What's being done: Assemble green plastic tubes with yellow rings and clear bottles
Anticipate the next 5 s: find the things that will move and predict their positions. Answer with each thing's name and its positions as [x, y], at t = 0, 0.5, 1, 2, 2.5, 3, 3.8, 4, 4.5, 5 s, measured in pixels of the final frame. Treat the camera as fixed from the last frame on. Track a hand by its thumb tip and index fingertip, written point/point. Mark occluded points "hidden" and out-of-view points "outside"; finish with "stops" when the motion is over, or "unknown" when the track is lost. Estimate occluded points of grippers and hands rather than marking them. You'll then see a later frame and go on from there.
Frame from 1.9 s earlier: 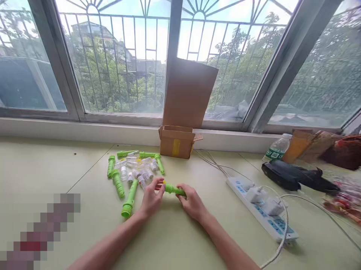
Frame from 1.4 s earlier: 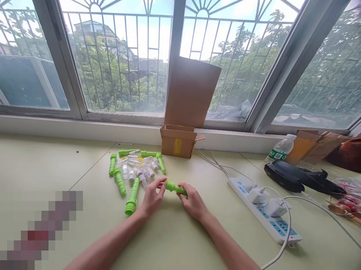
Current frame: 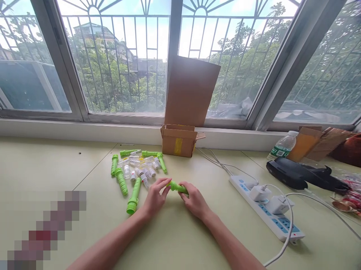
left hand: [170, 187]/[174, 180] [170, 187]/[173, 180] [171, 188]/[172, 181] [172, 192]/[176, 184] [173, 192]/[174, 183] [175, 190]/[174, 186] [176, 192]/[174, 190] [176, 192]/[172, 192] [175, 191]/[174, 191] [175, 192]/[175, 188]
right hand: [181, 193]/[178, 187] [182, 193]/[178, 188] [182, 193]/[178, 187] [181, 195]/[174, 179] [180, 193]/[176, 177] [179, 194]/[173, 179] stops

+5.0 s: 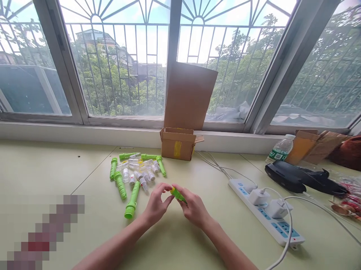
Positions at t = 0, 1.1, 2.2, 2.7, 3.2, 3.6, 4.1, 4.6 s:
green plastic tube: [179, 197] [181, 212] [165, 195] [166, 196] [165, 197] [165, 197] [166, 198] [165, 200]
yellow ring: [173, 190] [174, 185] [179, 191] [179, 192] [177, 194] [178, 194] [177, 195] [175, 198]
left hand: [174, 196]/[174, 192] [173, 189]/[179, 193] [174, 195]/[169, 193] [175, 197]/[170, 197] [174, 197]/[170, 196] [173, 196]/[170, 196] [173, 196]/[170, 196] [175, 199]/[169, 200]
right hand: [181, 200]/[173, 185] [175, 195]/[175, 188] [181, 190]/[176, 190] [180, 195]/[176, 195] [179, 196]/[175, 202] [181, 195]/[176, 201] [179, 197]/[175, 202] [177, 201]/[173, 203]

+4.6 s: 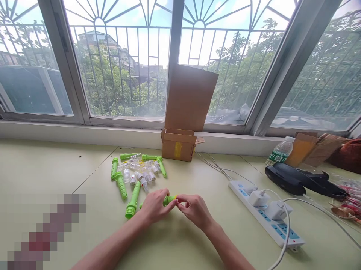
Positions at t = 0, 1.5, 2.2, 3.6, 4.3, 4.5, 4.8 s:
left hand: [176, 200]/[170, 201] [173, 194]/[170, 201] [173, 197]/[171, 204] [172, 204]/[170, 208] [173, 199]/[172, 205] [171, 197]/[171, 201] [170, 195]/[170, 198]
right hand: [177, 202]/[174, 204] [176, 197]/[173, 194] [175, 196]/[171, 201] stops

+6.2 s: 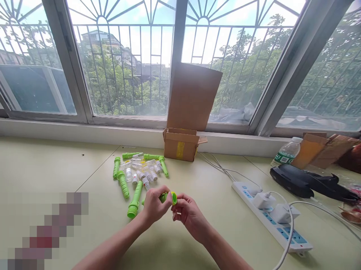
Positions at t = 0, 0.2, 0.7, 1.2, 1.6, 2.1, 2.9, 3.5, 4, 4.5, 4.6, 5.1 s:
green plastic tube: [163, 197] [162, 197] [164, 200] [165, 205] [166, 201] [171, 191] [170, 198] [172, 200] stops
yellow ring: [174, 197] [173, 197] [172, 202] [172, 203] [171, 198] [173, 187] [176, 192] [178, 195] stops
left hand: [170, 194]/[170, 201] [169, 194]/[169, 201] [170, 197]/[168, 205] [172, 196]/[168, 206] [170, 190]/[168, 201] [175, 192]/[176, 183] [179, 202]/[174, 186] [181, 205]/[180, 195] stops
right hand: [175, 201]/[177, 203] [175, 201]/[176, 207] [174, 205]/[175, 210] [174, 212]/[172, 213] [174, 200]/[171, 207] [179, 196]/[178, 190] [183, 195]/[174, 191] [183, 198]/[175, 195] stops

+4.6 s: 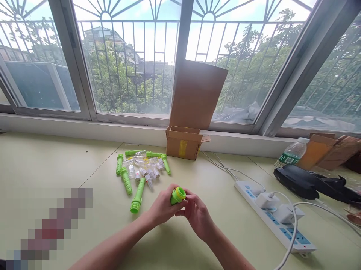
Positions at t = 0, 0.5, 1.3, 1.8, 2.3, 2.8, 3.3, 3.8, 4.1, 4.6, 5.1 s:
left hand: [185, 203]/[184, 195] [184, 202]/[183, 195] [184, 203]/[183, 194] [186, 203]/[183, 195] [186, 200]/[181, 195] [183, 196]/[182, 195] [185, 198]/[184, 194] [185, 202]/[184, 193] stops

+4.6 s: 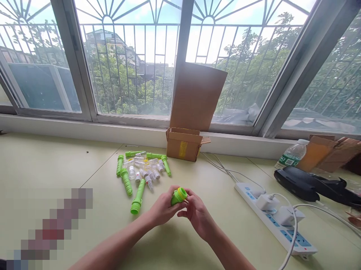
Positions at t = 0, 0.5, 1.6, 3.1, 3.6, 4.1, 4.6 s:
green plastic tube: [176, 198] [175, 199] [178, 195] [182, 194] [180, 197] [176, 201] [177, 197]
left hand: [185, 204]/[184, 194] [185, 205]/[183, 194] [184, 199]/[181, 191] [182, 197]/[176, 199] [180, 192]/[177, 202] [178, 191]/[180, 207] [177, 188]/[177, 206]

